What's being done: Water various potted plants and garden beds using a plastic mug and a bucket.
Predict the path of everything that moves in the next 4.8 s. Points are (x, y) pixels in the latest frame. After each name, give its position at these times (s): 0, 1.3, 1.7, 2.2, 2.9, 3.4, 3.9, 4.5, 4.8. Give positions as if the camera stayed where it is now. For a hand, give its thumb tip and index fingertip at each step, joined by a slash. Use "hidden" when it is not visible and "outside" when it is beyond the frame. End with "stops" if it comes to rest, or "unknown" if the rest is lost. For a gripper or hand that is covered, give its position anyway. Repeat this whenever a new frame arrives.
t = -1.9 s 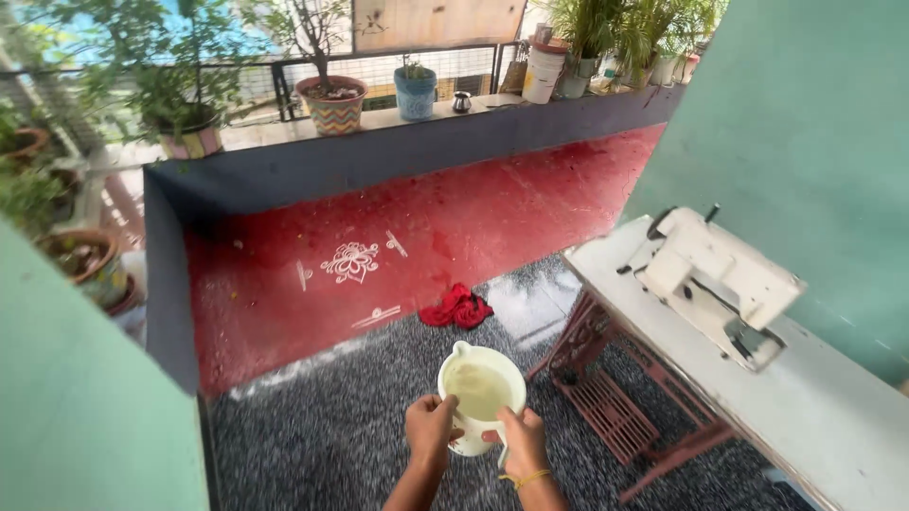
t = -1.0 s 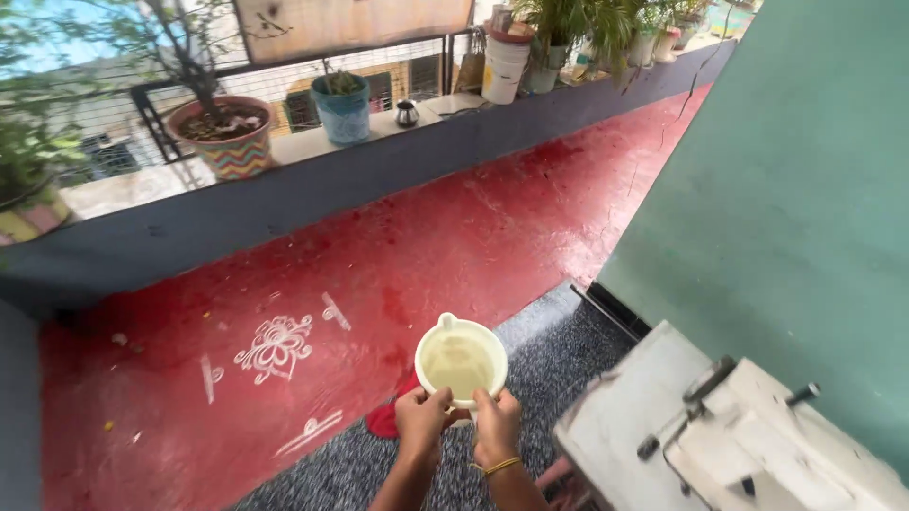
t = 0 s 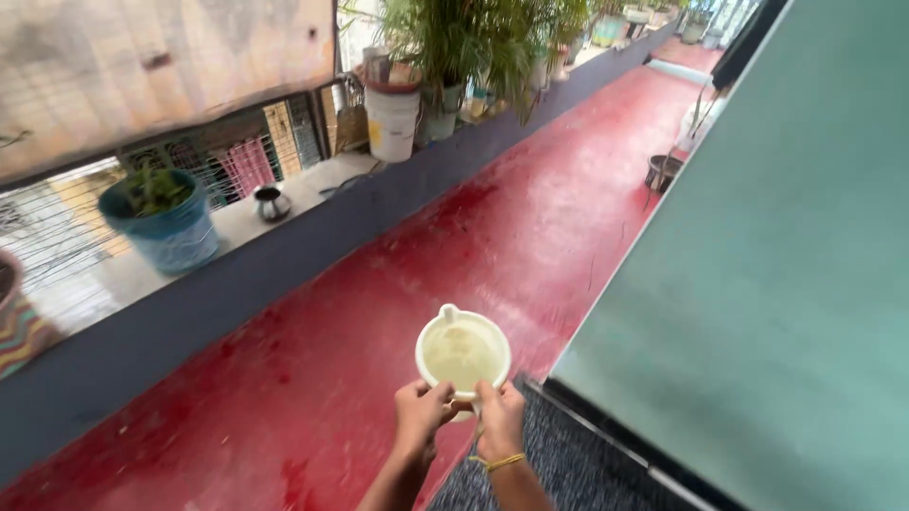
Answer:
white plastic mug: (463, 356) (545, 154) (581, 132) (612, 115) (648, 89) (659, 72) (661, 54) (654, 42) (647, 38)
left hand: (450, 383)/(453, 384) (534, 160)/(533, 163) (569, 139)/(568, 141) (600, 119)/(600, 121) (638, 93)/(639, 96) (651, 76)/(651, 79) (655, 57)/(655, 58) (648, 48)/(648, 49) (643, 42)/(643, 43)
right hand: (481, 378)/(478, 374) (550, 168)/(549, 170) (583, 145)/(582, 146) (612, 127)/(611, 128) (651, 95)/(650, 95) (662, 78)/(660, 79) (663, 60)/(662, 61) (660, 42)/(656, 44) (653, 40)/(650, 42)

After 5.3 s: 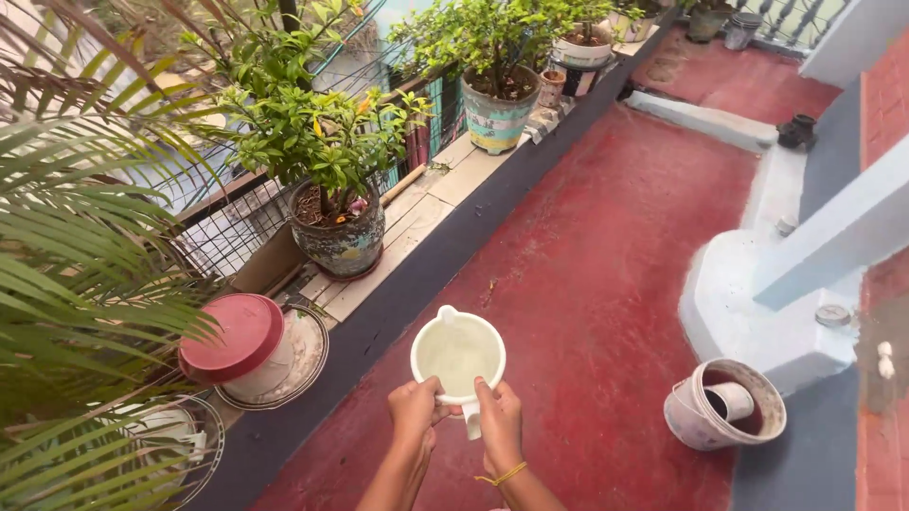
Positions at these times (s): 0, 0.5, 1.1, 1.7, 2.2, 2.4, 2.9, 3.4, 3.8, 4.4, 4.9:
white plastic mug: (457, 359) (457, 300) (413, 269) (359, 255) (340, 229) (340, 226) (338, 225) (351, 235) (410, 277) outside outside
left hand: (437, 384)/(439, 388) (439, 326)/(442, 329) (391, 285)/(395, 290) (322, 233)/(324, 234) (291, 186)/(287, 183) (290, 183)/(287, 180) (287, 181)/(283, 179) (335, 246)/(331, 253) (396, 294)/(397, 299) outside outside
right hand: (480, 379)/(470, 379) (480, 288)/(481, 270) (407, 231)/(388, 218) (356, 205)/(341, 206) (347, 159)/(325, 162) (344, 155)/(323, 159) (344, 155)/(326, 161) (357, 207)/(348, 211) (401, 246)/(389, 245) outside outside

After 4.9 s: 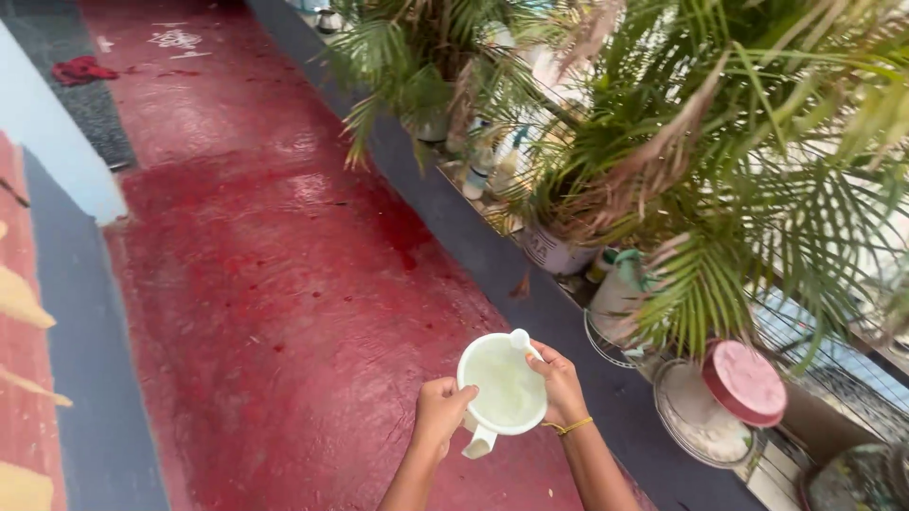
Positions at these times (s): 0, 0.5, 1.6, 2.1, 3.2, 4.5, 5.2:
white plastic mug: (504, 385) (490, 383) outside outside outside outside outside
left hand: (475, 388)/(463, 404) (462, 389)/(448, 407) outside outside outside outside outside
right hand: (528, 354)/(520, 340) (512, 351)/(502, 340) outside outside outside outside outside

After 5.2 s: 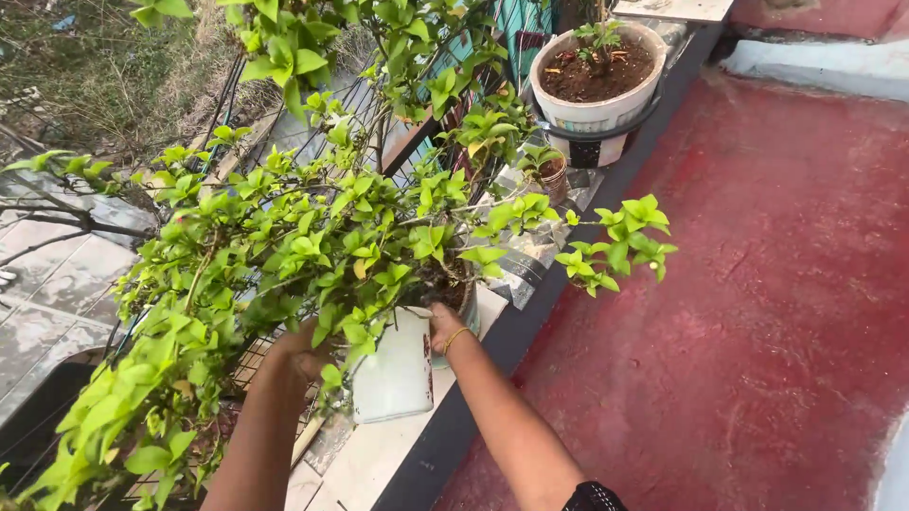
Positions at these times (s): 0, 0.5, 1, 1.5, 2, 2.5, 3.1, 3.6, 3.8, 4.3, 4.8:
white plastic mug: (391, 366) (393, 354) (415, 377) outside outside outside hidden hidden hidden hidden hidden
left hand: (328, 315)/(343, 312) (323, 294)/(354, 303) (350, 358)/(366, 359) outside outside unknown
right hand: (425, 305)/(412, 306) (417, 299)/(403, 302) (445, 323)/(431, 299) (536, 504)/(498, 438) outside outside unknown

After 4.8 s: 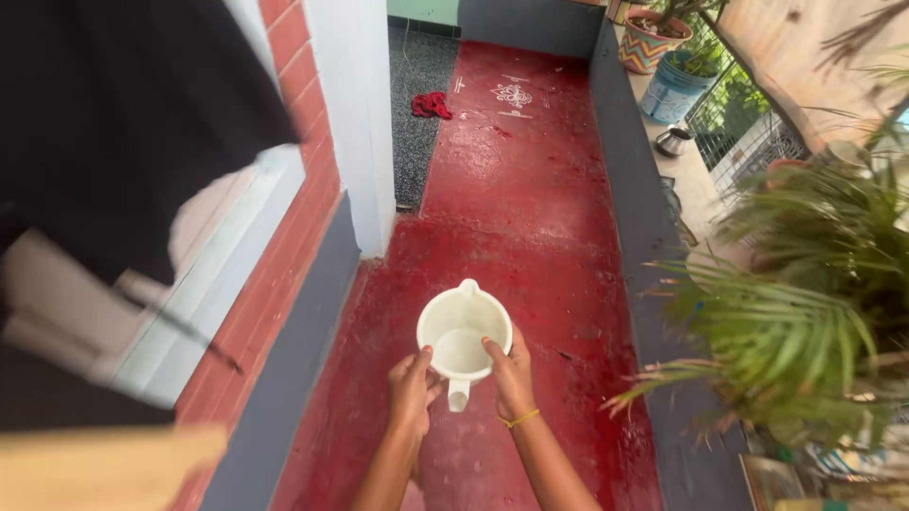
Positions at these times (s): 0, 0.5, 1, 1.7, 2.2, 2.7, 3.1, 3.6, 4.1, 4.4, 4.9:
white plastic mug: (464, 335) (474, 184) (496, 101) (488, 34) (470, 1) outside outside outside outside outside outside
left hand: (426, 349)/(430, 363) (445, 191)/(448, 201) (475, 108)/(476, 115) (472, 42)/(474, 49) (460, 14)/(459, 19) outside outside outside outside outside outside
right hand: (485, 340)/(490, 318) (490, 185)/(491, 180) (512, 97)/(511, 96) (501, 27)/(499, 30) outside outside outside outside outside outside outside

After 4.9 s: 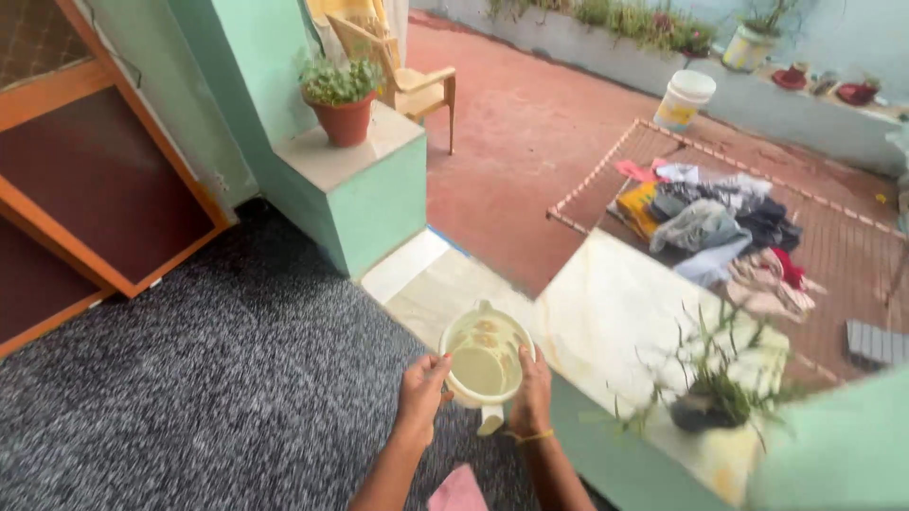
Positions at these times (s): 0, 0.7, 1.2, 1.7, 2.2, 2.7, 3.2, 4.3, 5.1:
white plastic mug: (486, 356) (484, 156) (517, 98) (561, 54) (606, 35) (633, 22) (664, 14) (718, 40) (708, 89)
left hand: (446, 359)/(451, 371) (458, 149)/(458, 158) (495, 87)/(494, 94) (542, 47)/(542, 53) (592, 27)/(591, 33) (620, 16)/(620, 21) (652, 12)/(649, 14) (705, 41)/(703, 42) (701, 87)/(699, 88)
right hand: (523, 350)/(517, 337) (511, 154)/(509, 153) (538, 98)/(537, 98) (578, 54)/(577, 56) (622, 38)/(622, 39) (648, 22)/(647, 25) (675, 16)/(674, 19) (726, 41)/(727, 44) (718, 89)/(718, 92)

